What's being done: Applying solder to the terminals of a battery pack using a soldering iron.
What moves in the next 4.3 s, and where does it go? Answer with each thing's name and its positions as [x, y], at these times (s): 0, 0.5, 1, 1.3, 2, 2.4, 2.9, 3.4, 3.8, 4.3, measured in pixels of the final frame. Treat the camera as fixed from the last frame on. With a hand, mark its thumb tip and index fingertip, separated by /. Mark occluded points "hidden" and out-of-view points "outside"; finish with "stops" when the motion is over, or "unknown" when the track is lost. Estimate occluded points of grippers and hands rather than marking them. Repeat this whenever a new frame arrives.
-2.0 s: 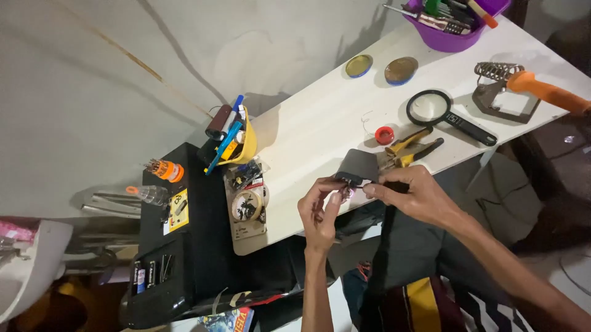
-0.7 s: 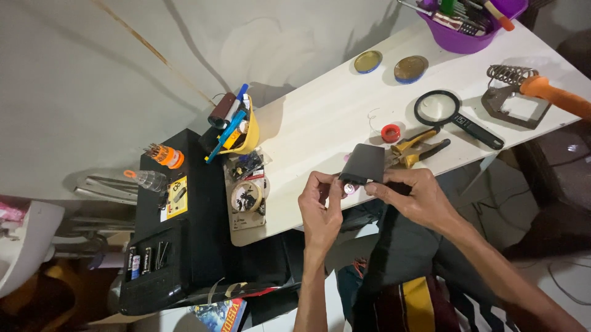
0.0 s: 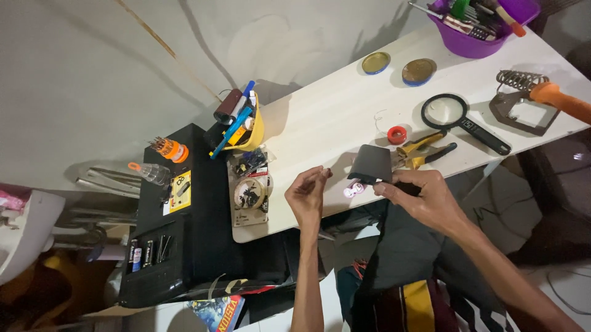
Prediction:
small dark-handled screwdriver: [404, 188] [403, 186] [402, 187] [403, 187] [403, 187] [399, 189] [400, 189] [405, 192] [404, 200] [405, 207]
left hand: [328, 171]/[325, 168] [310, 167]/[312, 164] [313, 164]/[317, 167] [317, 166]/[314, 160] [299, 221]/[305, 218] [280, 250]/[276, 242] [310, 228]/[296, 215] [371, 190]/[357, 184] [368, 194]/[360, 183] [369, 193]/[361, 180]
right hand: [378, 184]/[390, 201] [377, 183]/[382, 194] [374, 184]/[382, 199] [376, 184]/[387, 198] [375, 183]/[390, 200] [373, 190]/[394, 205] [375, 191]/[390, 205] [379, 186]/[388, 189] [388, 197]/[387, 193] [390, 201]/[389, 203]

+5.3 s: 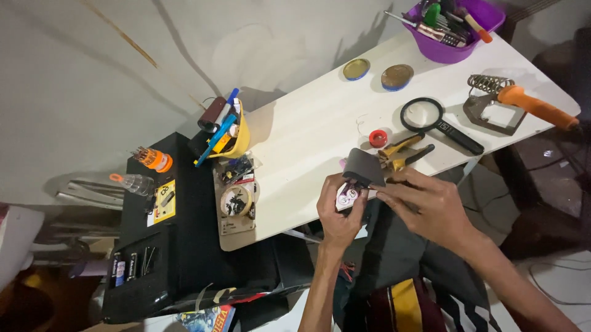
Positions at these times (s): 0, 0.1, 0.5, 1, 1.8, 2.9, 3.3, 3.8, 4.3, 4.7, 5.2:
battery pack with pink cells and black casing: [361, 172] [364, 173] [378, 175] [384, 171] [381, 169] [339, 165] [337, 164] stops
orange soldering iron: [530, 102] [530, 102] [530, 102] [530, 102] [530, 102] [530, 102] [530, 102] [541, 107] [559, 176] [442, 199] [431, 199]
small dark-handled screwdriver: [399, 196] [401, 198] [423, 208] [429, 205] [434, 202] [386, 151] [403, 152] stops
left hand: [363, 187]/[355, 177] [367, 189]/[358, 179] [389, 196]/[376, 188] [402, 193]/[391, 180] [400, 193]/[404, 182] [362, 184]/[352, 176] [361, 184]/[351, 178] [359, 185]/[349, 178] [357, 186]/[349, 180] [357, 191]/[347, 181] [351, 188]/[349, 180]
right hand: [382, 195]/[378, 189] [382, 201]/[377, 194] [406, 208]/[409, 203] [411, 200]/[414, 192] [422, 199]/[424, 195] [397, 151]/[388, 147] [402, 149]/[398, 137] [529, 101]/[536, 93] [586, 199]/[574, 186] [452, 201]/[446, 199] [442, 200]/[437, 198]

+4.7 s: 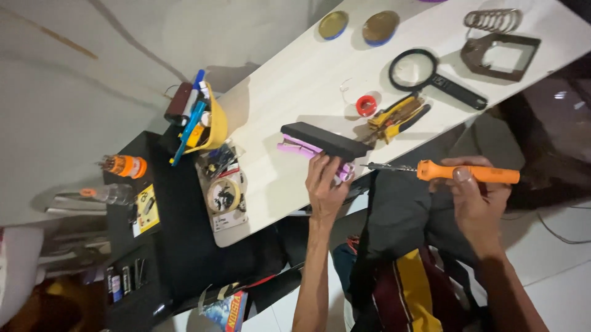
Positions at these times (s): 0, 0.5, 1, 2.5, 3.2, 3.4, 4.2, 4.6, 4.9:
orange soldering iron: [447, 172] [437, 172] [439, 170] [430, 168] stops
right hand: [459, 170]/[451, 168] [448, 170]/[441, 168] [449, 167]/[441, 163] [435, 159]/[426, 159] [423, 164]/[423, 166] [430, 161]/[425, 164] [427, 162]/[422, 165] stops

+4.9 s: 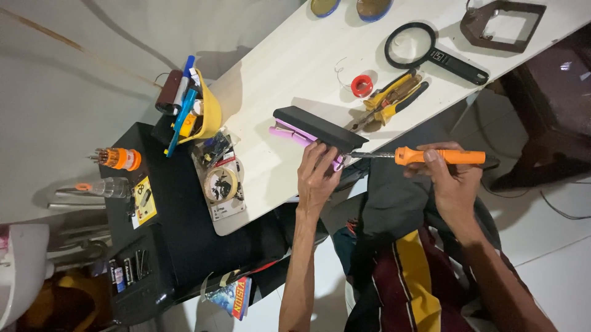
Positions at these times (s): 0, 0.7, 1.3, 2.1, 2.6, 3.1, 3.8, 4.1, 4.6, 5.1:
orange soldering iron: [423, 157] [423, 160] [424, 155] [421, 163] [421, 155] [420, 164] [412, 184] [416, 176] [419, 169] [417, 175]
right hand: [417, 149]/[413, 150] [424, 156]/[421, 152] [424, 145]/[418, 146] [410, 161]/[413, 158] [425, 146]/[418, 150] [423, 170]/[418, 160] [409, 195]/[407, 178] [408, 173]/[410, 174] [417, 161]/[421, 171] [420, 174]/[415, 167]

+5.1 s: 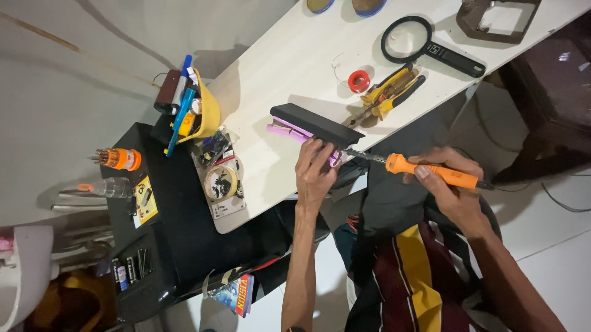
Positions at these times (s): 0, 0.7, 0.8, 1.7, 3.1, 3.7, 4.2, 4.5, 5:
orange soldering iron: [414, 169] [411, 172] [410, 174] [411, 173] [416, 158] [410, 174] [419, 155] [417, 163] [416, 164]
right hand: [417, 168]/[412, 160] [413, 172]/[408, 167] [413, 177]/[407, 170] [414, 173]/[409, 167] [424, 151]/[426, 161] [409, 179]/[405, 168] [422, 138]/[425, 161] [415, 152]/[417, 166] [414, 155]/[414, 165]

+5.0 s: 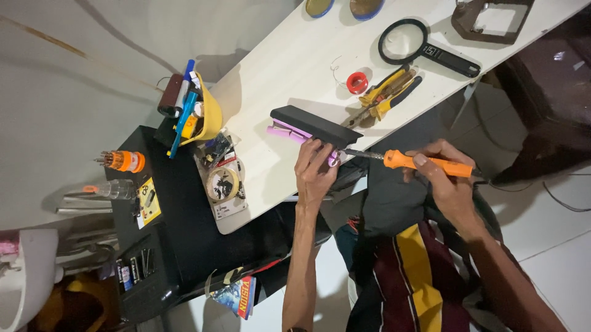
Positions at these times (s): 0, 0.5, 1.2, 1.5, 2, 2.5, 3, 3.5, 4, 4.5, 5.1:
right hand: [409, 153]/[409, 163] [409, 150]/[408, 167] [416, 172]/[407, 162] [416, 163]/[409, 159] [412, 146]/[414, 159] [406, 147]/[409, 158] [418, 157]/[415, 155] [417, 158]/[413, 155] [418, 156]/[412, 154] [417, 154]/[417, 160] [414, 155]/[410, 157]

